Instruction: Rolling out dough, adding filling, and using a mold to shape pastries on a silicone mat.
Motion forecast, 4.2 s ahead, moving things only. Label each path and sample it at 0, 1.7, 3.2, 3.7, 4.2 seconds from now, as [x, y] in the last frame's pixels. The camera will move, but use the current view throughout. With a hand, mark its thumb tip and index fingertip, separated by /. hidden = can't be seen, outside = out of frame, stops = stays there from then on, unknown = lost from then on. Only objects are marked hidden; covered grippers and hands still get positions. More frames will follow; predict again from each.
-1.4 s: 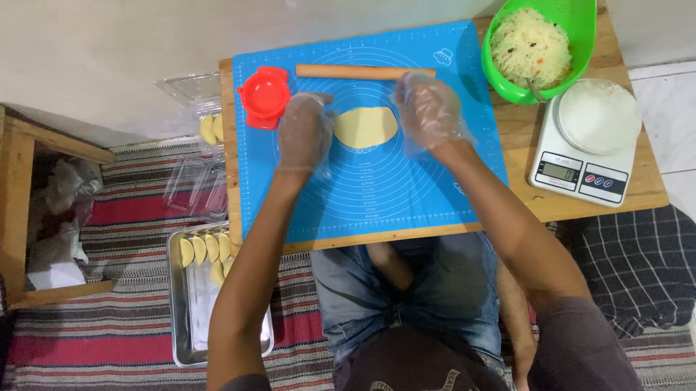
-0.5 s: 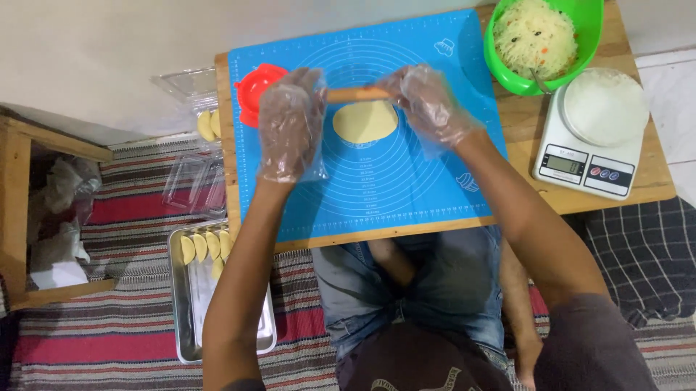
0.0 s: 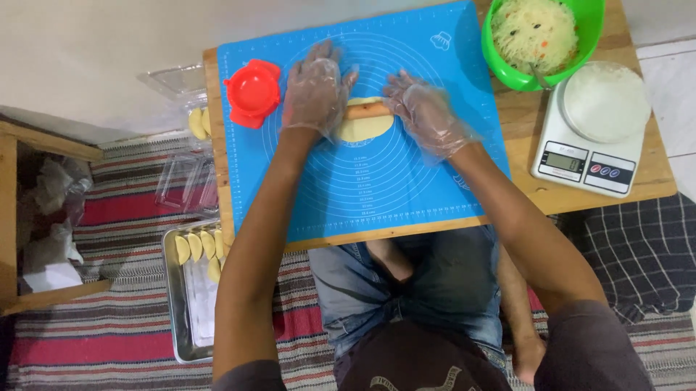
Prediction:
wooden rolling pin: [364, 110] [349, 137] [354, 122] [360, 136] [357, 155]
left hand: [353, 72]/[340, 49] [368, 127]/[348, 92] [351, 84]/[335, 56] [362, 116]/[341, 79] [361, 141]/[344, 104]
right hand: [386, 105]/[377, 98] [388, 147]/[372, 126] [361, 88]/[364, 57] [373, 116]/[366, 83] [377, 140]/[372, 106]

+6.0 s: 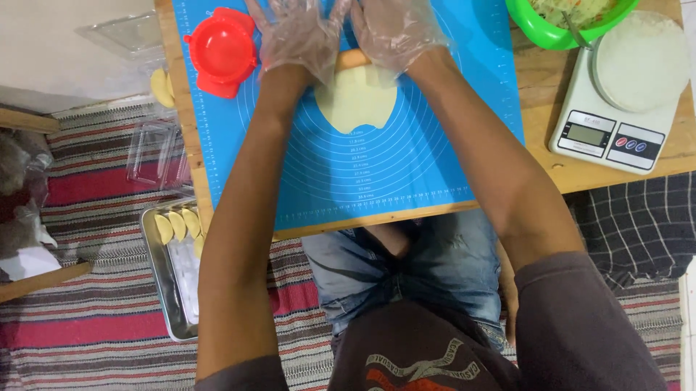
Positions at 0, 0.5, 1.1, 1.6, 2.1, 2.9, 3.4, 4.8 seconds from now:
wooden rolling pin: [346, 60] [344, 39] [340, 35] [331, 17] [340, 24] [340, 24] [340, 24] [358, 22]
flat sheet of dough: [356, 93] [355, 88] [357, 87] [355, 93] [365, 105] [369, 110] [354, 103] [348, 104]
left hand: [342, 54]/outside [328, 40]/outside [298, 56]/[323, 19] [310, 71]/[306, 85] [372, 91]/[361, 84] [327, 103]/[327, 92] [317, 80]/[313, 68] [269, 81]/[254, 54]

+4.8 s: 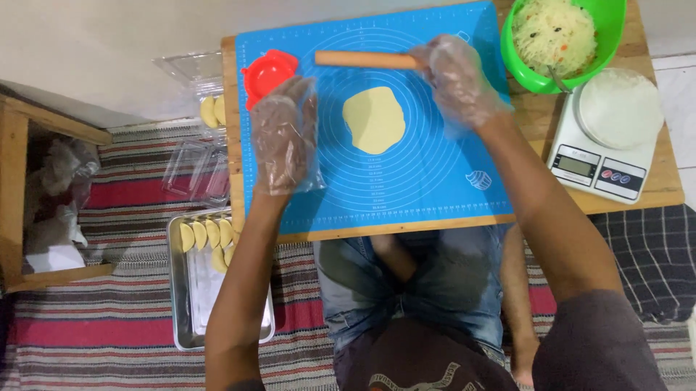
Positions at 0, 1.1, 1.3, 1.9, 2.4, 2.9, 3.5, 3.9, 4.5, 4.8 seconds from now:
wooden rolling pin: [386, 61] [379, 136] [380, 141] [366, 143] [374, 160] [378, 175] [393, 128] [387, 137] [408, 148] [413, 170]
left hand: [315, 99]/[305, 78] [390, 85]/[365, 43] [387, 92]/[367, 50] [381, 98]/[363, 56] [381, 127]/[371, 81] [357, 190]/[357, 158] [371, 144]/[358, 135] [381, 143]/[369, 105] [424, 177]/[402, 130] [398, 190]/[394, 162]
right hand: [417, 55]/[423, 71] [413, 166]/[399, 142] [414, 173]/[396, 149] [412, 174]/[391, 147] [407, 192]/[384, 171] [397, 191]/[390, 185] [392, 103]/[386, 103] [363, 93]/[359, 56] [398, 112]/[384, 82] [424, 132]/[418, 96]

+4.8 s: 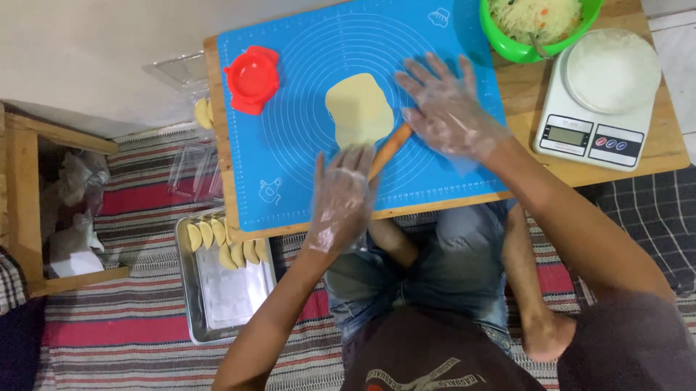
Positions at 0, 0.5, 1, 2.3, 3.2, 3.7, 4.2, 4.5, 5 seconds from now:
wooden rolling pin: [389, 151] [372, 123] [374, 109] [403, 86] [364, 102] [351, 83] [345, 80] [345, 75] [340, 58]
left hand: [379, 172]/[375, 145] [345, 117]/[339, 116] [385, 64]/[380, 24] outside [349, 97]/[322, 69] [341, 50]/[310, 17] [334, 35]/[308, 8] [343, 43]/[317, 10] [332, 45]/[315, 49]
right hand: [399, 111]/[393, 76] [410, 138]/[414, 136] [375, 115]/[402, 89] [431, 57]/[443, 73] [367, 93]/[391, 99] [335, 31]/[348, 19] [333, 10]/[354, 18] [329, 28]/[346, 28] [341, 20]/[358, 31]

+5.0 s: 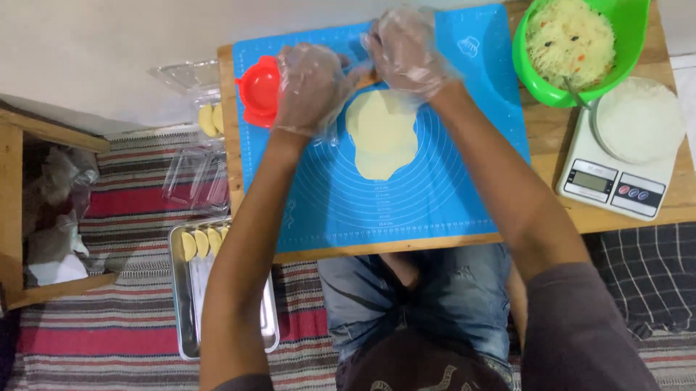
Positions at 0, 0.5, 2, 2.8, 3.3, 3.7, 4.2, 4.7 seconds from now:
wooden rolling pin: [367, 78] [375, 104] [361, 156] [349, 176] [482, 112] [492, 108] [506, 106] [506, 106]
red pastry mold: [262, 91] [262, 91] [262, 91] [276, 86] [263, 89] stops
left hand: [361, 66]/[343, 68] [345, 93]/[352, 90] unknown
right hand: [369, 37]/[387, 51] [398, 114]/[400, 111] [336, 211]/[369, 157] [366, 197]/[362, 188] [500, 153]/[495, 136] [501, 162]/[500, 131] [496, 147]/[496, 134] [496, 150]/[494, 136]

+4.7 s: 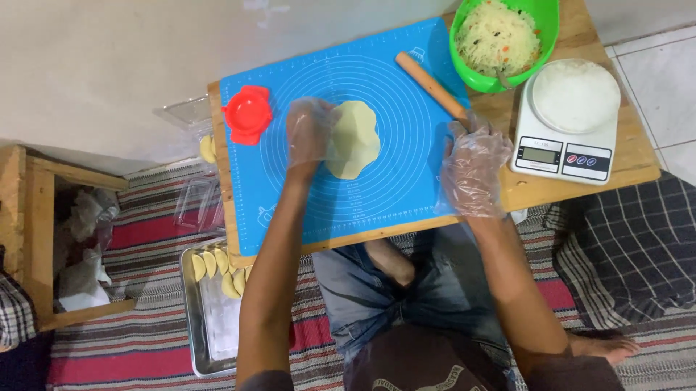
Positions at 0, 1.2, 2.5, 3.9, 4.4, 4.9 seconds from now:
flat sheet of dough: [351, 140] [341, 166] [427, 168] [354, 179] [357, 168] [357, 166]
red pastry mold: [248, 114] [248, 114] [353, 165] [341, 193] stops
left hand: [343, 109]/[335, 108] [321, 138]/[316, 125] [372, 149]/[339, 164] [322, 159]/[323, 162] [326, 148]/[332, 150] [329, 142]/[332, 152]
right hand: [449, 140]/[445, 129] [351, 143]/[354, 152] [462, 135]/[441, 174] [357, 159]/[350, 155] [361, 144]/[360, 146] [365, 133]/[361, 139]

